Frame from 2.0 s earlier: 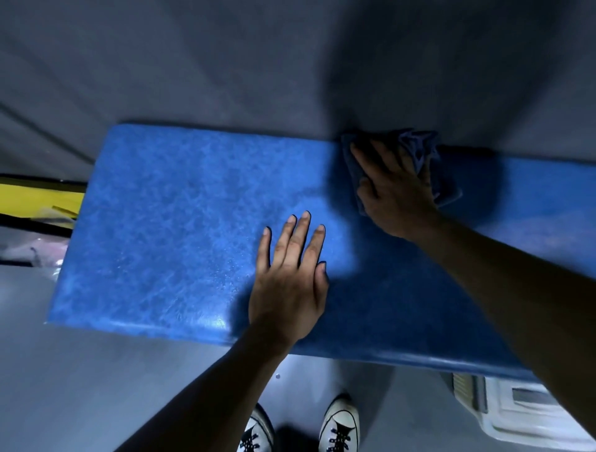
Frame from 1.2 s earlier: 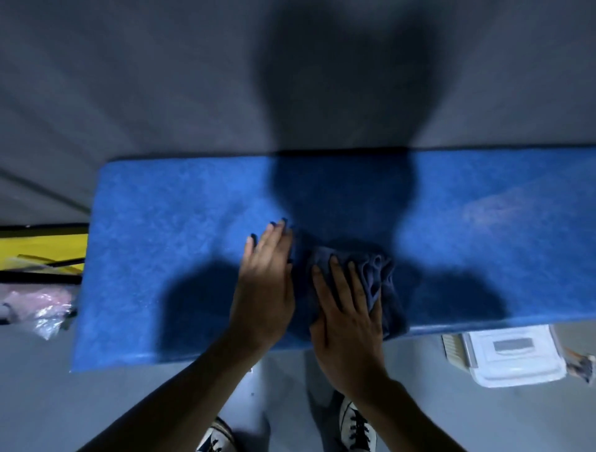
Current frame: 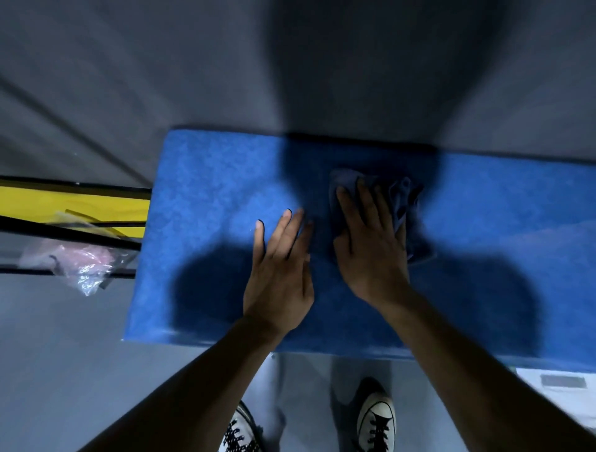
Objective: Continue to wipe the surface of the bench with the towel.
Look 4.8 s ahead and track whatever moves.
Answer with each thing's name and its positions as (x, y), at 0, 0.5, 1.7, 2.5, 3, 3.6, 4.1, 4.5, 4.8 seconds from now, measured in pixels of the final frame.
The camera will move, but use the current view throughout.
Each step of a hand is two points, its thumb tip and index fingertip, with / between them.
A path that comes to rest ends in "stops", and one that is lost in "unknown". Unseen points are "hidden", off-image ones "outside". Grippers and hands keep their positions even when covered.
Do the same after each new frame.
blue towel: (389, 207) (348, 317) (331, 159) (266, 291) (255, 148) (226, 248) (207, 224) (199, 136) (184, 153)
left hand: (301, 255)/(308, 220) (257, 242)/(265, 213) (223, 245)/(228, 212) (184, 234)/(186, 204) (185, 233)/(185, 199) (144, 220)/(153, 195) (120, 207)/(157, 211) (118, 212)/(154, 213) (108, 221)/(150, 222)
right hand: (343, 236)/(345, 191) (288, 352)/(300, 297) (287, 191)/(284, 151) (213, 326)/(218, 272) (213, 177)/(216, 140) (166, 286)/(174, 236) (156, 263)/(160, 221) (156, 164)/(156, 139) (139, 198)/(148, 171)

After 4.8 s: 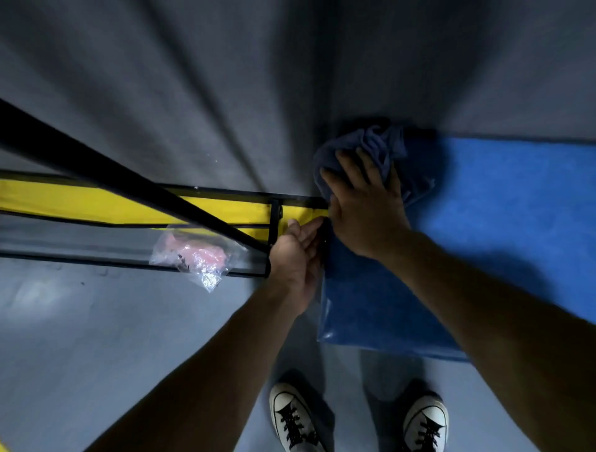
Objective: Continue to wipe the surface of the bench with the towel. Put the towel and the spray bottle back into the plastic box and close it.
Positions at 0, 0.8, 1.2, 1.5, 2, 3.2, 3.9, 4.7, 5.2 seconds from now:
blue towel: (377, 157) (354, 321) (338, 338) (397, 377) outside outside outside outside outside
left hand: (292, 224)/(319, 225) (312, 327)/(316, 328) (337, 381)/(327, 388) (401, 411)/(390, 416) outside outside outside outside outside
right hand: (332, 202)/(327, 175) (342, 411)/(333, 351) (356, 367)/(375, 337) (439, 427)/(465, 428) outside outside outside outside outside

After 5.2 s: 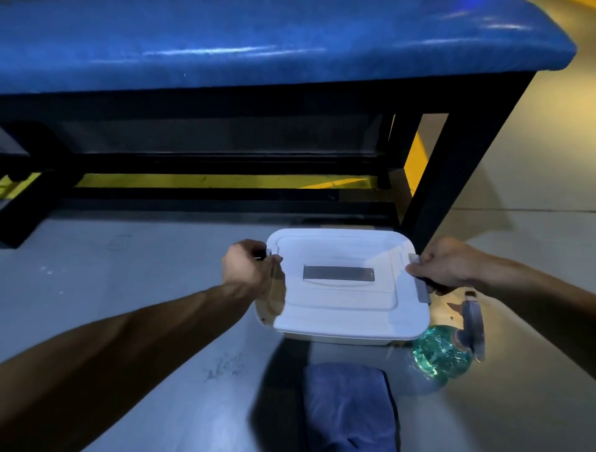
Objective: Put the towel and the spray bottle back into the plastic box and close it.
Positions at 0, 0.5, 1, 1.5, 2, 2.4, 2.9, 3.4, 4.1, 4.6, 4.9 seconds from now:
white plastic box lid with gray handle: (340, 280) (340, 280) (342, 281) (340, 269) (274, 256) (143, 297) (155, 344) (220, 335) stops
left hand: (278, 253)/(267, 249) (256, 261)/(266, 260) (281, 264)/(271, 276) (274, 248)/(261, 252) (215, 269)/(215, 275) (135, 344)/(138, 359) (154, 392)/(148, 418) (153, 339)/(148, 365) (380, 252)/(371, 267) (498, 313)/(464, 314) (497, 322)/(466, 314)
right hand: (409, 266)/(427, 284) (424, 274)/(419, 287) (405, 268)/(421, 286) (411, 256)/(419, 267) (341, 209)/(348, 215) (203, 228)/(210, 224) (216, 282)/(217, 277) (201, 274)/(212, 272) (412, 242)/(416, 250) (487, 377)/(481, 341) (444, 372)/(443, 331)

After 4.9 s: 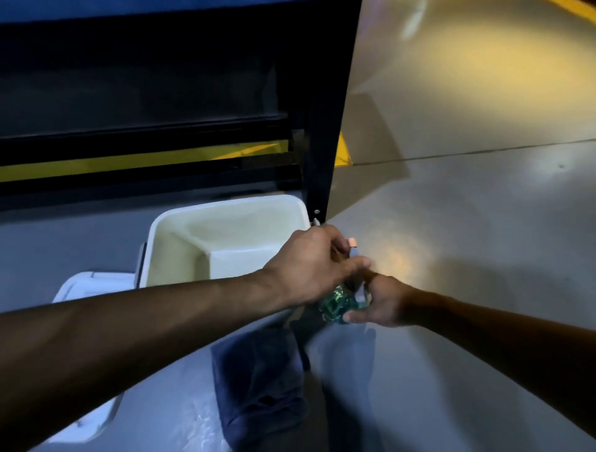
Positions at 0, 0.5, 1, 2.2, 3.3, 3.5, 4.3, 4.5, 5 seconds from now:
blue towel: (259, 384) (259, 384) (268, 382) (226, 272) (214, 280) stops
green spray bottle: (340, 300) (340, 300) (340, 300) (340, 300) (340, 300) (345, 298) (293, 203) (266, 223) (268, 272)
left hand: (368, 262)/(346, 260) (264, 353)/(263, 336) (253, 362)/(254, 344) (203, 256)/(210, 245) (369, 246)/(341, 253) (381, 253)/(351, 268) (239, 161)/(240, 172) (210, 194)/(203, 210) (216, 264)/(209, 267)
right hand: (342, 317)/(344, 280) (351, 351)/(368, 354) (274, 365)/(288, 340) (231, 261)/(235, 263) (375, 240)/(378, 251) (376, 288)/(374, 297) (315, 184)/(320, 192) (273, 199)/(281, 208) (249, 241)/(267, 244)

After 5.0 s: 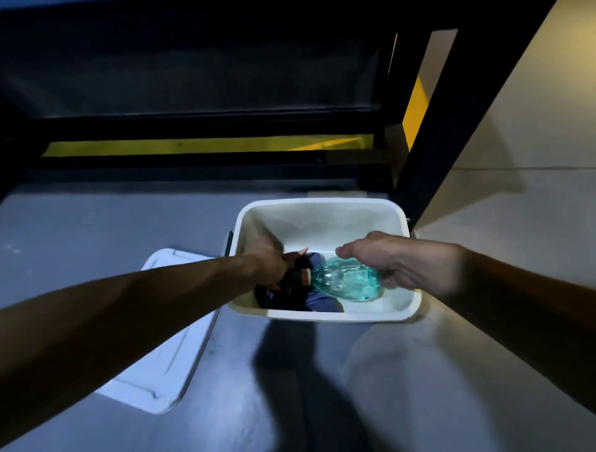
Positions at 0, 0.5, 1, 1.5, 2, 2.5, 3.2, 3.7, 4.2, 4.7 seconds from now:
white plastic box lid with gray handle: (168, 352) (168, 352) (168, 352) (151, 323) (156, 320) (119, 242) (302, 222) (325, 247) (321, 257) (321, 255)
left hand: (292, 264)/(284, 265) (292, 261)/(278, 259) (141, 215)/(140, 226) (117, 381)/(111, 400) (124, 379)/(117, 394) (67, 276)/(49, 297) (225, 223)/(205, 224) (255, 240)/(237, 240) (249, 251)/(237, 254) (251, 246)/(213, 227)
right hand: (335, 247)/(350, 251) (337, 236)/(356, 235) (214, 207)/(210, 217) (178, 278)/(183, 268) (177, 271)/(185, 257) (168, 203)/(196, 194) (379, 213)/(395, 224) (408, 242)/(420, 253) (402, 251)/(412, 256) (400, 238)/(423, 234)

